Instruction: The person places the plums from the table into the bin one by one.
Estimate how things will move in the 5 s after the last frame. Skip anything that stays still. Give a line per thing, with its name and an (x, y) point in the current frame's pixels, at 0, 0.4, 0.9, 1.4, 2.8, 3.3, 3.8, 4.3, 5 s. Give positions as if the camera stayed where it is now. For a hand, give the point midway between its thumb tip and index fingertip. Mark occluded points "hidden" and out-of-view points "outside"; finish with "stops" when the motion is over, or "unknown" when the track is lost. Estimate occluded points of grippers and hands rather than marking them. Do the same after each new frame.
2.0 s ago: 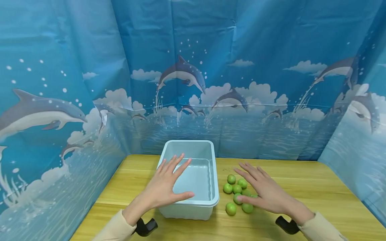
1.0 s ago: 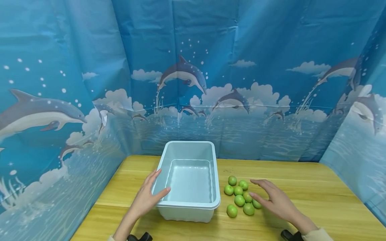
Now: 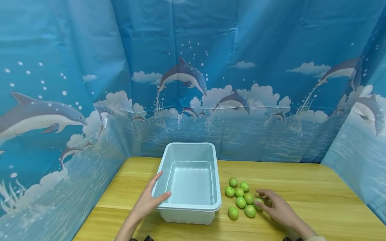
green plum: (259, 204) (259, 204) (259, 204) (259, 204) (259, 204) (260, 202) (262, 198) (262, 193) (259, 187)
right hand: (260, 196) (259, 197) (259, 197) (259, 198) (260, 201) (262, 200) (264, 197) (265, 191) (262, 185)

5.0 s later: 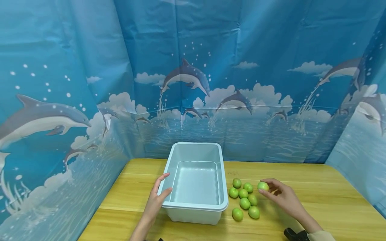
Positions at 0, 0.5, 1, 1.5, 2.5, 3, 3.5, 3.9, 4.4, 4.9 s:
green plum: (263, 187) (258, 187) (254, 185) (249, 181) (234, 177) (228, 176) (223, 175) (220, 176) (215, 179) (213, 180)
right hand: (266, 186) (261, 185) (257, 183) (253, 180) (238, 177) (231, 177) (226, 176) (223, 176) (219, 179) (216, 181)

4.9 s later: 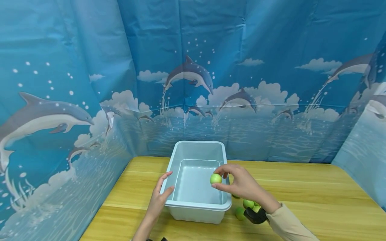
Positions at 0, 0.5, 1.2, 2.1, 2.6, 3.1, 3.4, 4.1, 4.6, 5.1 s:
green plum: (216, 180) (214, 182) (214, 184) (208, 203) stops
right hand: (219, 181) (217, 183) (217, 184) (218, 184) (226, 180) (235, 180) (239, 183) (240, 196) (238, 204) (239, 211)

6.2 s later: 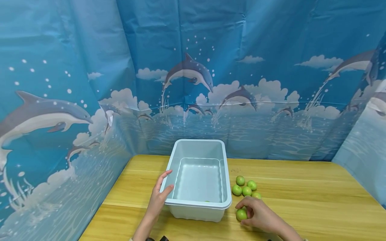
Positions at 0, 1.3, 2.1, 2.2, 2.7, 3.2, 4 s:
green plum: (241, 215) (240, 216) (240, 210) (240, 209) (240, 207) (242, 204) (243, 198)
right hand: (243, 216) (242, 216) (242, 209) (242, 208) (242, 206) (243, 204) (245, 198)

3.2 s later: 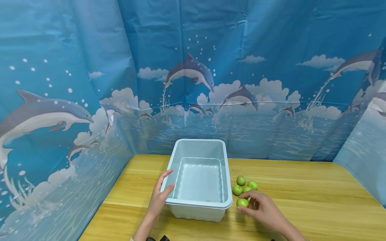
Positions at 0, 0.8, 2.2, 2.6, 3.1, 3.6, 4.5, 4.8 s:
green plum: (242, 204) (244, 198) (243, 188) (242, 185) (240, 182) (238, 179) (235, 178) (232, 178)
right hand: (244, 204) (246, 198) (246, 187) (245, 184) (244, 181) (241, 178) (238, 177) (236, 178)

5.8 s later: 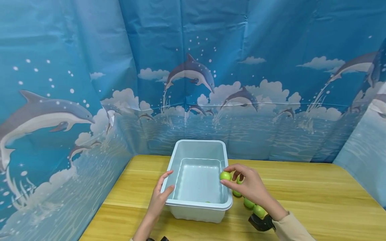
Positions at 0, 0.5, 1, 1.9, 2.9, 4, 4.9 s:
green plum: (226, 177) (222, 178) (219, 179) (216, 181) hidden (210, 201) (210, 201)
right hand: (229, 177) (225, 178) (222, 179) (219, 181) (220, 181) (237, 177) (252, 184)

